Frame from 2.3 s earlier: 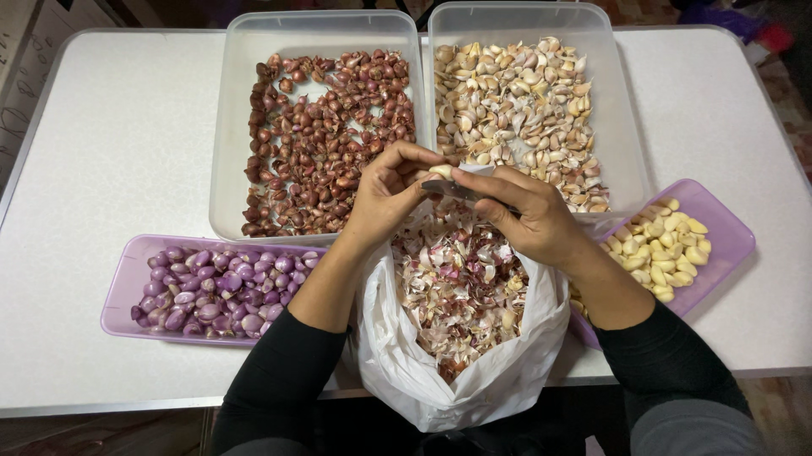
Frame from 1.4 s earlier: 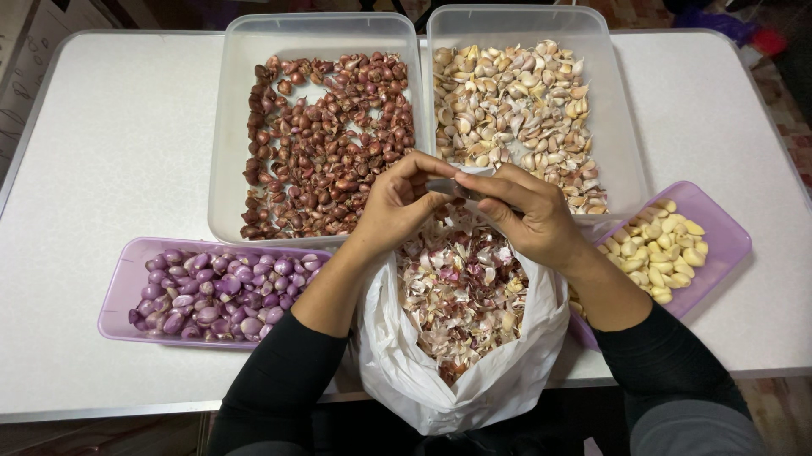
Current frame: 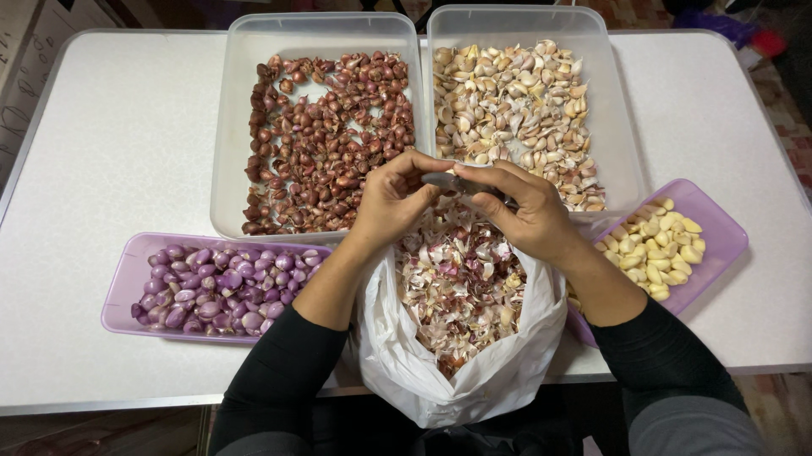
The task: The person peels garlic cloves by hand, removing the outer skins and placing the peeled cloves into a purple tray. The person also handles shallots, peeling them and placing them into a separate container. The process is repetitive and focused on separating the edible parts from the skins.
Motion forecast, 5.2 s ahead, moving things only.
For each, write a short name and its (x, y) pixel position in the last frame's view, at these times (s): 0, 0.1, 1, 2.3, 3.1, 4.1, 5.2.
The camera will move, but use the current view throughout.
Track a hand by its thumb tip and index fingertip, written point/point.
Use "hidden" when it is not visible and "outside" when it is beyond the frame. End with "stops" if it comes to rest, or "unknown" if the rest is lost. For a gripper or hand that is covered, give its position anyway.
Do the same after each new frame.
small kitchen knife: (467, 186) (468, 185) (472, 205) (482, 177) (471, 190) (477, 181) (473, 187)
garlic clove: (450, 172) (455, 174) (436, 162) (443, 172) (443, 169) (448, 168) (449, 176)
right hand: (469, 203)/(462, 171) (468, 201)/(462, 174) (474, 223)/(466, 193) (486, 192)/(472, 163) (474, 205)/(460, 173) (482, 197)/(469, 167) (479, 202)/(463, 174)

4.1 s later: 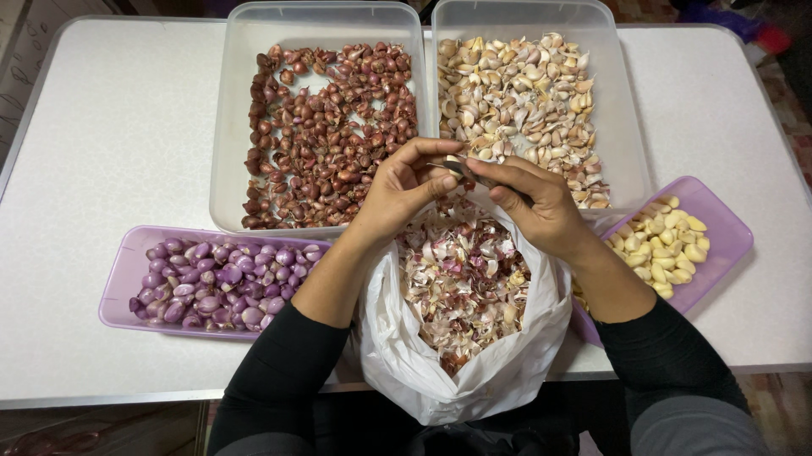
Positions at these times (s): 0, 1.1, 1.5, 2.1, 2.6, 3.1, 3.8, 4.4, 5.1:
small kitchen knife: (482, 179) (478, 185) (482, 188) (480, 199) (483, 191) (480, 188) (474, 186) (481, 175) (478, 181)
left hand: (452, 181)/(455, 147) (456, 187)/(455, 162) (450, 176)/(452, 148) (453, 177)/(452, 158) (453, 184)/(452, 164) (454, 186)/(450, 167) (450, 179)/(447, 163) (455, 182)/(452, 159) (445, 174)/(451, 148)
right hand: (487, 194)/(474, 164) (484, 199)/(468, 171) (489, 204)/(470, 174) (481, 216)/(470, 189) (485, 205)/(481, 170) (488, 205)/(472, 178) (484, 203)/(468, 175) (487, 193)/(475, 162) (482, 198)/(470, 167)

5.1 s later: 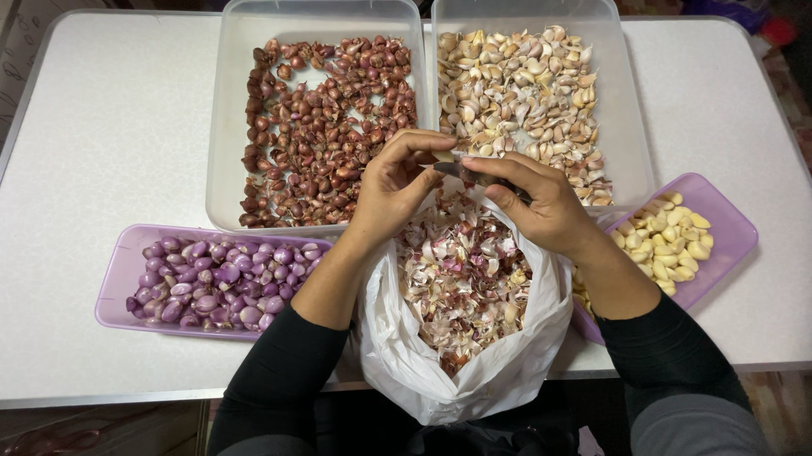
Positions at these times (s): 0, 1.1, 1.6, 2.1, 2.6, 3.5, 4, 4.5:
left hand: (443, 170)/(449, 143) (444, 180)/(453, 160) (447, 174)/(449, 156) (454, 179)/(458, 158) (449, 170)/(453, 137) (444, 166)/(446, 146) (442, 160)/(447, 135) (448, 173)/(446, 143)

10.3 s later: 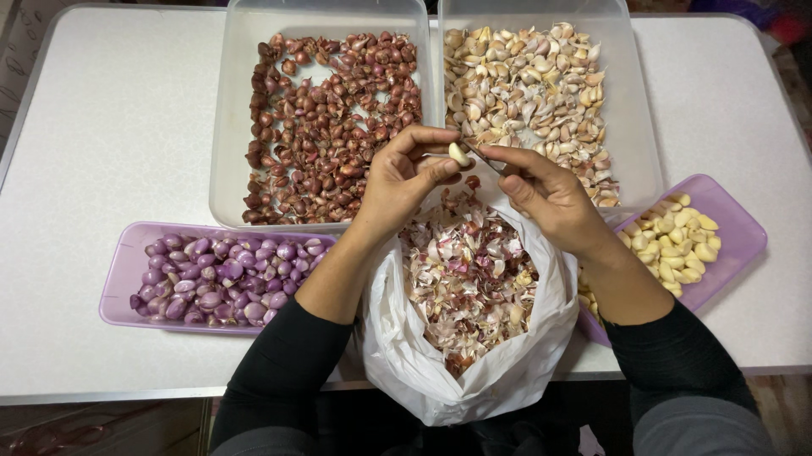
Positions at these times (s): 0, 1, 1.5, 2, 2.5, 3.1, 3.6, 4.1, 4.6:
small kitchen knife: (492, 165) (497, 159) (507, 162) (724, 151) (607, 185) (528, 160) (523, 159) (537, 148) (530, 180)
garlic clove: (458, 153) (451, 150) (442, 145) hidden hidden hidden hidden hidden hidden
left hand: (454, 165)/(453, 137) (446, 161)/(436, 142) (443, 159)/(432, 139) (594, 246)/(634, 234) (418, 162)/(428, 140) (406, 209)/(406, 181) (400, 195)/(405, 175) (365, 165)/(378, 145) (372, 138)/(386, 119)
right hand: (503, 185)/(485, 153) (504, 177)/(490, 147) (500, 190)/(489, 157) (650, 162)/(664, 158) (568, 198)/(579, 191) (516, 171)/(531, 164) (515, 175)/(525, 167) (528, 158)/(535, 149) (516, 177)/(524, 169)

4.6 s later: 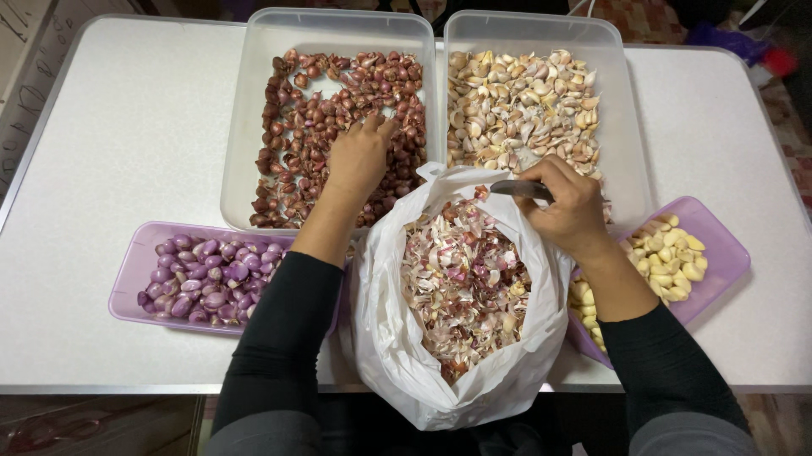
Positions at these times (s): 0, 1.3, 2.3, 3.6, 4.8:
small kitchen knife: (530, 190) (524, 214) (486, 204) (477, 195) (475, 200)
unpeeled red shallot: hidden (412, 129) (444, 190) (452, 186) (450, 187)
left hand: (376, 143)/(391, 125) (416, 133)/(416, 124) (458, 212)/(466, 188) (464, 201)/(463, 181) (449, 201)/(456, 179)
right hand: (516, 186)/(524, 179) (501, 204)/(499, 190) (483, 215)/(479, 175) (485, 212)/(477, 187) (481, 216)/(469, 189)

